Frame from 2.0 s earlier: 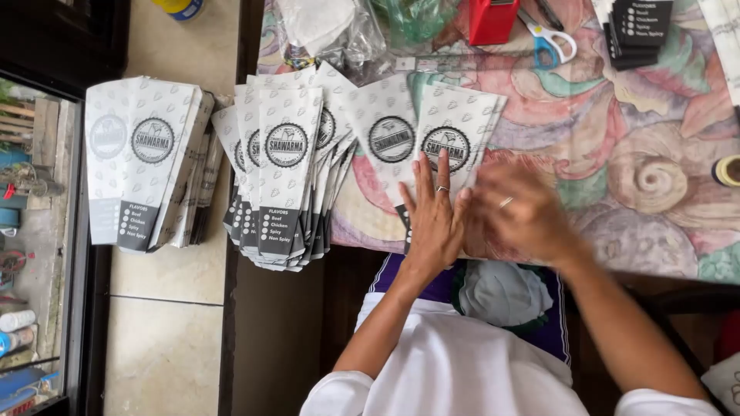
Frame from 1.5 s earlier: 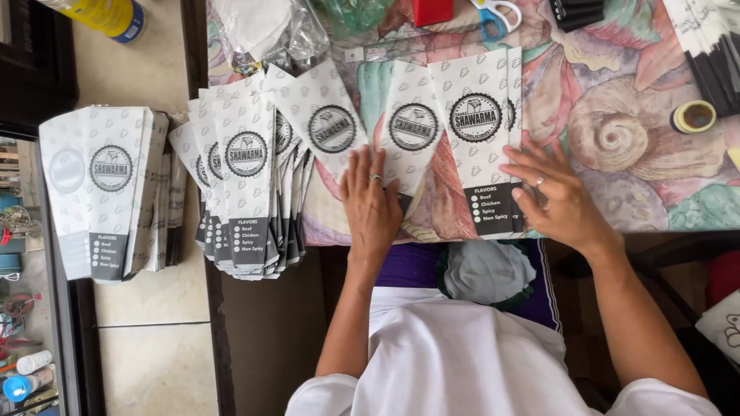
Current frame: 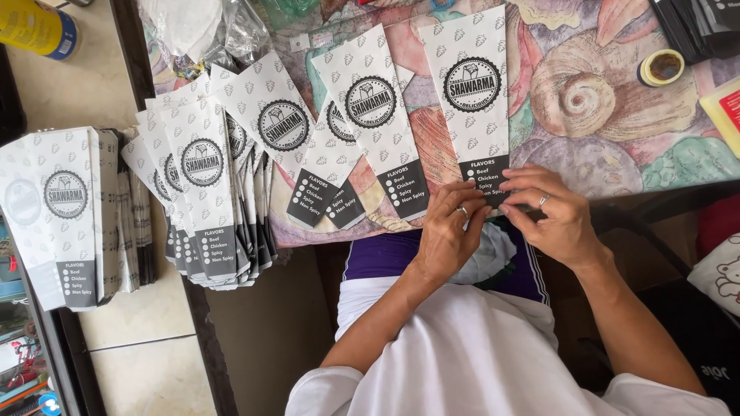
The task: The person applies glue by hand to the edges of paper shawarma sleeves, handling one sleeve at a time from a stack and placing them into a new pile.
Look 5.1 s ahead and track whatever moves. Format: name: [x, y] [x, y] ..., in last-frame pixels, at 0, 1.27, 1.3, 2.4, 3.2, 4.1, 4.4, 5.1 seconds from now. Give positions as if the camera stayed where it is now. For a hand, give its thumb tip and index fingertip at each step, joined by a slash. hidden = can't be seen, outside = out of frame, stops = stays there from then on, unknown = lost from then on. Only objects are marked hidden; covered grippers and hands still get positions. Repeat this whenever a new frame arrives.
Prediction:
printed paper shawarma sleeve: [475, 109] [527, 99] [538, 97] [590, 80] [590, 80] [610, 80] [603, 78] [603, 78]
printed paper shawarma sleeve: [378, 124] [379, 125] [379, 127] [475, 111] [476, 110] [545, 93] stops
printed paper shawarma sleeve: [334, 146] [334, 146] [334, 146] [334, 146] [334, 146] [334, 146] [338, 139] [447, 118]
left hand: [492, 204]/[484, 203] [413, 203]/[429, 181] [414, 202]/[430, 180] [485, 214]/[481, 209] [475, 207]/[484, 195] [542, 196]/[561, 174] [337, 202]/[357, 152] [467, 174]/[450, 157]
right hand: [495, 206]/[503, 204] [528, 195]/[523, 176] [540, 194]/[535, 173] [493, 210]/[498, 208] [514, 196]/[503, 193] [604, 174]/[613, 157] [613, 172]/[619, 158] [475, 208]/[475, 203]

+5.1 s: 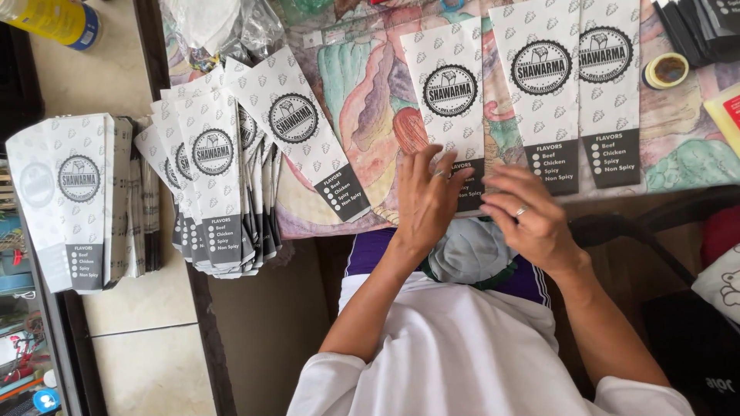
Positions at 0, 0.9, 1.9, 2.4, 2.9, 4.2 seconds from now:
printed paper shawarma sleeve: [453, 113] [453, 113] [502, 102] stops
printed paper shawarma sleeve: [305, 138] [305, 138] [305, 138] [305, 137] [449, 106] [448, 110]
left hand: [472, 170]/[456, 152] [460, 202]/[457, 199] [496, 197]/[511, 176] [341, 205]/[346, 162] [471, 180]/[471, 160] [447, 200]/[456, 195]
right hand: [479, 203]/[479, 197] [469, 202]/[478, 201] [555, 183]/[559, 170] [498, 194]/[498, 182] [500, 194]/[500, 179] [478, 195]/[473, 199]

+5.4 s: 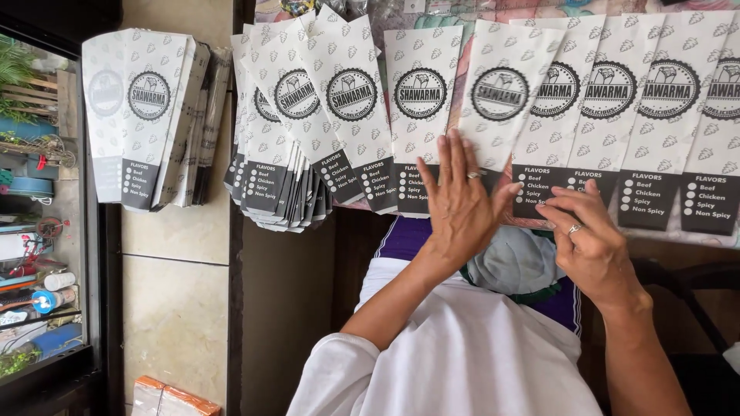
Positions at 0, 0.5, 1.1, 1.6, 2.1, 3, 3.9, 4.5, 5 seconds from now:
printed paper shawarma sleeve: [419, 118] [419, 118] [419, 118] [419, 118] [427, 112] [452, 111] stops
printed paper shawarma sleeve: [358, 119] [358, 119] [358, 119] [358, 119] [358, 119] [358, 119] [357, 115] [403, 114] [400, 109]
left hand: [519, 186]/[466, 136] [492, 173]/[495, 137] [486, 218]/[486, 209] [481, 204]/[487, 202] [435, 186]/[452, 159] [444, 212]/[443, 203] [389, 183]/[400, 165] [402, 193]/[405, 179] [399, 207]/[398, 197]
right hand: [564, 215]/[539, 209] [562, 213]/[541, 208] [497, 216]/[502, 211] [499, 207]/[508, 209] [502, 210]/[497, 200] [447, 211]/[454, 208] [458, 205]/[453, 198] [462, 204]/[447, 197] [408, 207]/[411, 202]

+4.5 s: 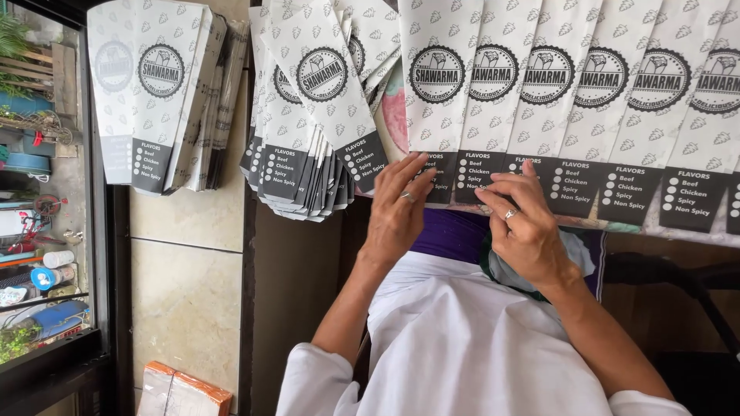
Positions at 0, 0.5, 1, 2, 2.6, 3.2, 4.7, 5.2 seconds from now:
printed paper shawarma sleeve: [333, 97] [333, 97] [333, 97] [321, 103] [318, 89] [404, 105] [391, 91] [391, 89]
left hand: [432, 185]/[437, 170] [428, 200]/[427, 190] [428, 189]/[426, 184] [354, 136]/[346, 115] [379, 67]/[353, 41] [420, 143]/[419, 98] [373, 182]/[374, 176] [372, 183]/[377, 174]
right hand: [495, 199]/[480, 191] [436, 200]/[440, 195] [439, 189]/[446, 192] [442, 194]/[446, 193] [442, 195]/[444, 195] [440, 194]/[446, 193] [393, 185]/[399, 188] [397, 187]/[402, 188]

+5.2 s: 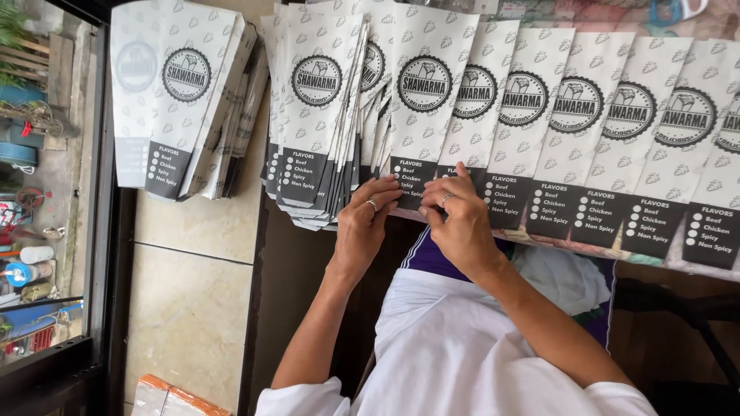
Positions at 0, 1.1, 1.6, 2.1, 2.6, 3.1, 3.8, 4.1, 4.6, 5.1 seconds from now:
left hand: [396, 202]/[402, 194] [638, 234]/[666, 226] outside [735, 274]/outside [739, 271]/outside [736, 274]/outside [730, 242]/outside [718, 245]/outside outside [688, 257]/[704, 241]
right hand: [420, 207]/[425, 208] outside outside outside outside outside outside outside outside outside

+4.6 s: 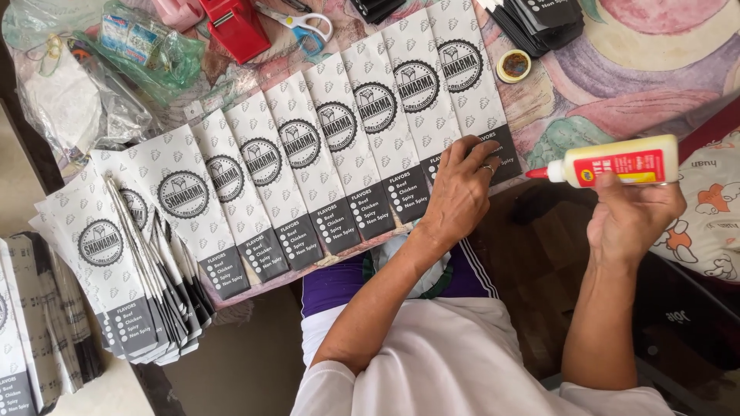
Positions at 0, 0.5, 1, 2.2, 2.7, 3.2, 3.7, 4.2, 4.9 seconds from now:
white glue bottle with red nozzle: [616, 165] [543, 176] [526, 183] [531, 183] [529, 181] [543, 182] [468, 198] [495, 194] [484, 196]
left hand: [477, 174]/[493, 163] [458, 200]/[457, 184] [452, 211]/[455, 181] [428, 201]/[456, 183] [428, 203]/[454, 182] [413, 201]/[412, 196] [405, 227]/[412, 198] [418, 218]/[413, 200] [390, 218]/[415, 198]
right hand: [599, 171]/[626, 161] [530, 186]/[555, 161] [512, 192]/[535, 172] [518, 189]/[546, 168] [514, 189]/[535, 173] [531, 191]/[553, 173] [460, 210]/[476, 189] [483, 203]/[505, 183] [472, 204]/[490, 187]

